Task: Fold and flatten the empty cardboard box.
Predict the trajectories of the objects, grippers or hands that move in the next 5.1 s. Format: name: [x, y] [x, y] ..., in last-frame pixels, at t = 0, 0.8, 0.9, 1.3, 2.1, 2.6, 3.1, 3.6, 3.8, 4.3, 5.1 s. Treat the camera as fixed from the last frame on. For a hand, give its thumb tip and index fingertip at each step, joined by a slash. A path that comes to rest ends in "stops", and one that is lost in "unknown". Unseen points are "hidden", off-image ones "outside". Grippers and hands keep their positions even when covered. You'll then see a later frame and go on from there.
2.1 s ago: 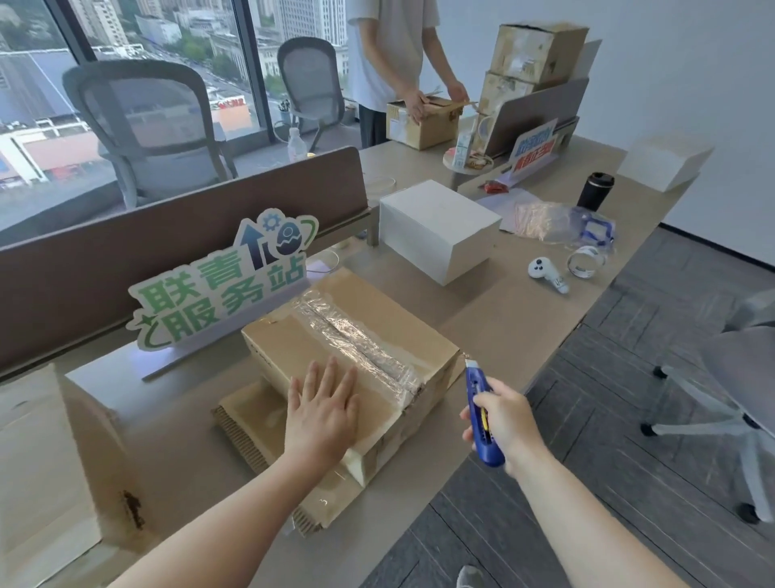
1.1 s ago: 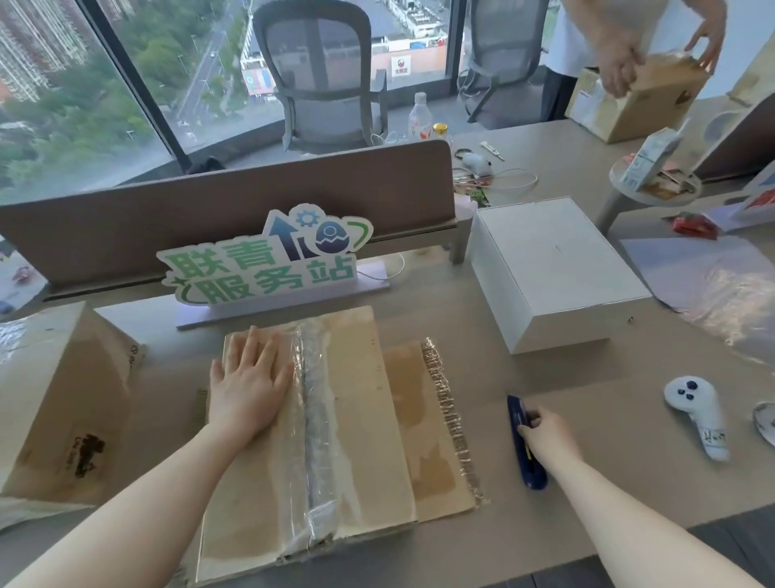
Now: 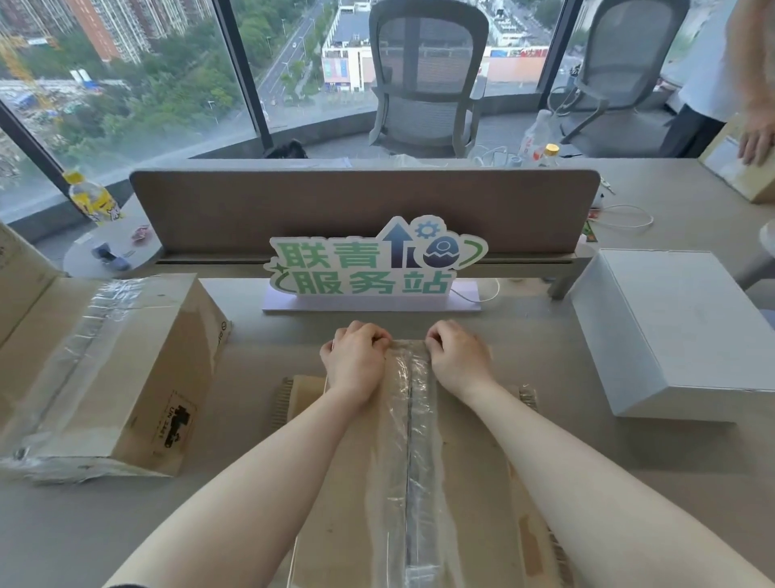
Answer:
empty brown cardboard box: [406, 473] [412, 475] [411, 480] [410, 479] [413, 482] [409, 451] [412, 459] [407, 469] [411, 478] outside [424, 512]
left hand: [380, 334]/[389, 339] [339, 281]/[336, 315] [331, 323]/[321, 318] [338, 413]/[312, 352] [346, 434]/[361, 362] [356, 337]/[330, 286] [346, 349]/[355, 349] [408, 472]/[402, 463] [414, 483]/[400, 487] outside outside
right hand: [431, 337]/[431, 344] [511, 282]/[496, 321] [510, 312]/[512, 318] [507, 388]/[526, 363] [474, 436]/[477, 366] [463, 324]/[492, 275] [462, 351]/[456, 347] [453, 449]/[448, 449] [452, 473]/[471, 505] outside outside

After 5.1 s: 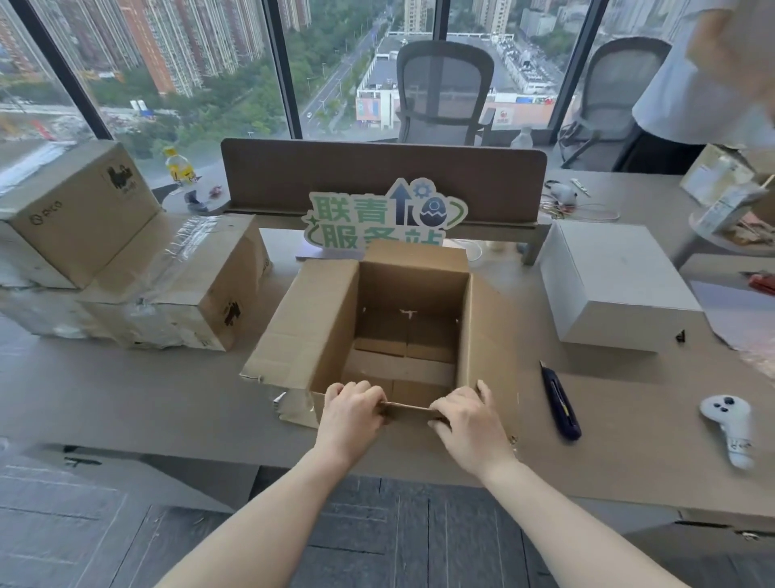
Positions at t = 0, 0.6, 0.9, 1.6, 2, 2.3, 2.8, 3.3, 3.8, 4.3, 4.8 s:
empty brown cardboard box: [400, 339] [393, 344] [396, 345] [385, 340] [385, 342] [376, 340] [379, 311] [418, 307] [422, 334] [422, 365] [398, 381]
left hand: [390, 416]/[384, 406] [376, 392]/[310, 408] [383, 373]/[314, 379] [392, 320]/[401, 346] [428, 350]/[400, 329] [391, 332]/[384, 316] [383, 282]/[395, 294] [357, 295]/[348, 311] [297, 313]/[305, 348] [341, 368]/[337, 370] [310, 412]/[296, 370]
right hand: [432, 429]/[431, 420] [460, 406]/[477, 368] [456, 411]/[454, 377] [410, 408]/[408, 347] [398, 414]/[402, 357] [442, 383]/[449, 371] [444, 424]/[447, 434] [520, 380]/[517, 367] [544, 369]/[542, 356] [539, 395]/[537, 382] [505, 450]/[501, 436]

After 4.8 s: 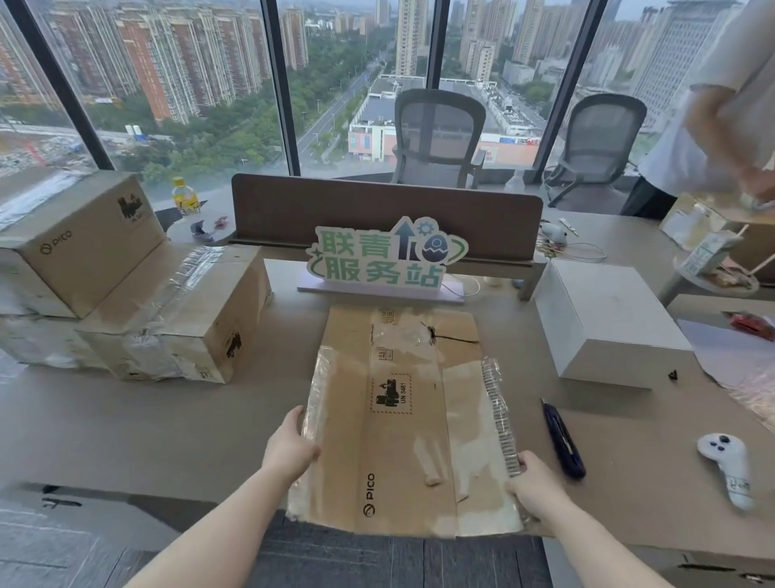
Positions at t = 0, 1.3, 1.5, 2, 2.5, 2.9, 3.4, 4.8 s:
empty brown cardboard box: [406, 418] [408, 403] [406, 401] [400, 402] stops
left hand: [317, 451]/[302, 406] [402, 379]/[394, 356] [397, 380]/[390, 357] [389, 393]/[383, 367] [386, 426]/[378, 395] [389, 467]/[377, 428] [372, 465]/[363, 439] [334, 364]/[327, 369]
right hand: [515, 491]/[509, 476] [420, 380]/[425, 359] [419, 387]/[426, 364] [414, 400]/[426, 377] [410, 432]/[427, 407] [413, 476]/[428, 440] [424, 473]/[433, 451] [467, 369]/[480, 375]

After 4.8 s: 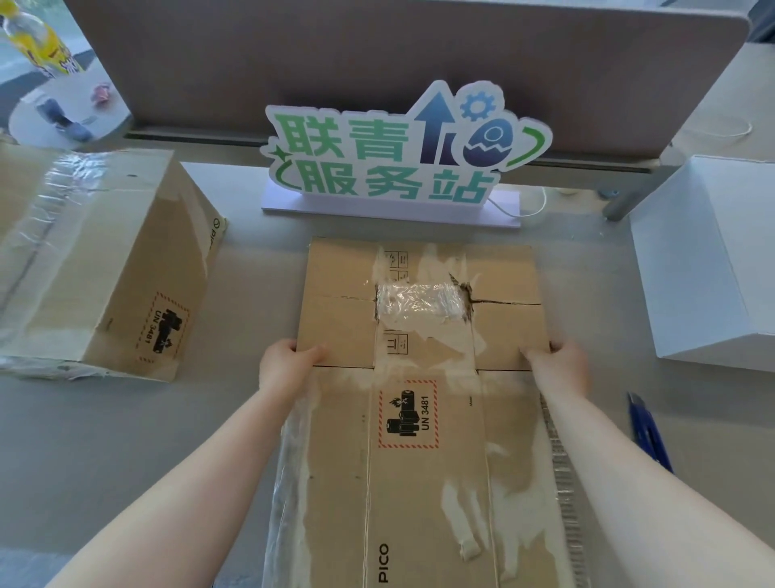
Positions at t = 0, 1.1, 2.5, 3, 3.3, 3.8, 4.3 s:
empty brown cardboard box: [424, 410] [418, 512] outside outside outside outside [127, 580]
left hand: [323, 348]/[314, 356] [207, 492]/[195, 487] outside outside outside outside outside
right hand: [520, 346]/[537, 351] [537, 339]/[536, 350] outside outside outside [85, 515]/[84, 505] [123, 507]/[126, 497]

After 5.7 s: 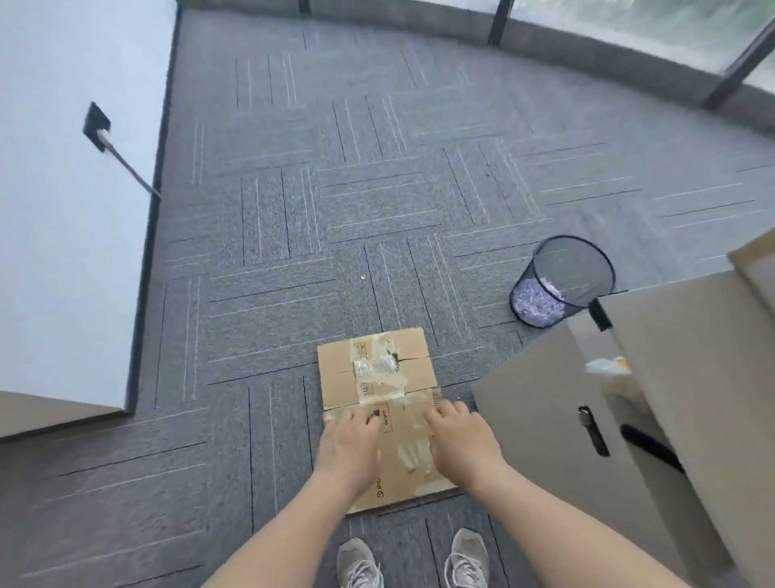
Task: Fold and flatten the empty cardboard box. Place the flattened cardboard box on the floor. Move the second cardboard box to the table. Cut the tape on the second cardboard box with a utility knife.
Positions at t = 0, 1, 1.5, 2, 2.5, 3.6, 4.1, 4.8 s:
left hand: [374, 432]/[377, 418] outside outside outside unknown
right hand: [437, 430]/[427, 408] outside outside outside unknown

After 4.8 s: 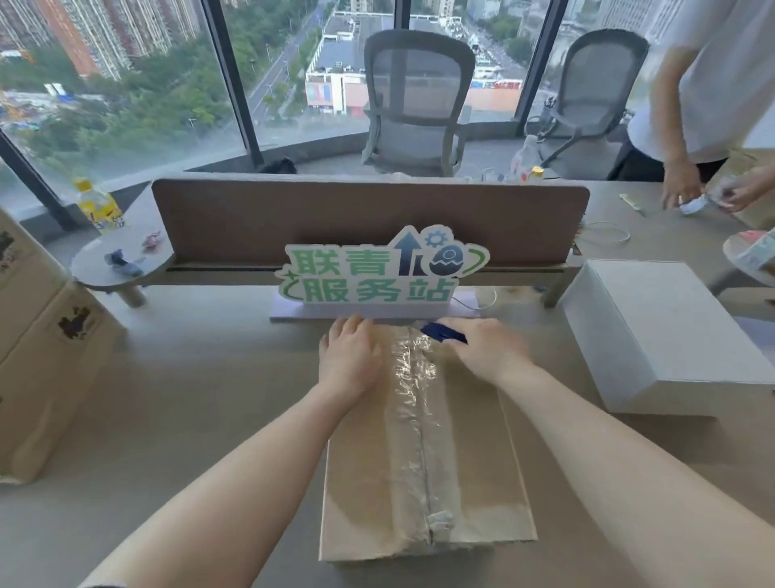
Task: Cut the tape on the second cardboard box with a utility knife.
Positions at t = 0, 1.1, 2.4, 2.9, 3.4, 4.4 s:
blue utility knife: [451, 335] [429, 304] [399, 351] [411, 433] [423, 491] outside
left hand: [370, 338]/[368, 317] [377, 337]/[366, 328] [390, 394]/[367, 346] [389, 394]/[368, 349] [392, 450]/[392, 406] [382, 456]/[395, 433]
right hand: [447, 333]/[436, 317] [434, 308]/[417, 315] [420, 366]/[409, 362] [424, 455]/[414, 422] [439, 513]/[427, 456] outside/[477, 571]

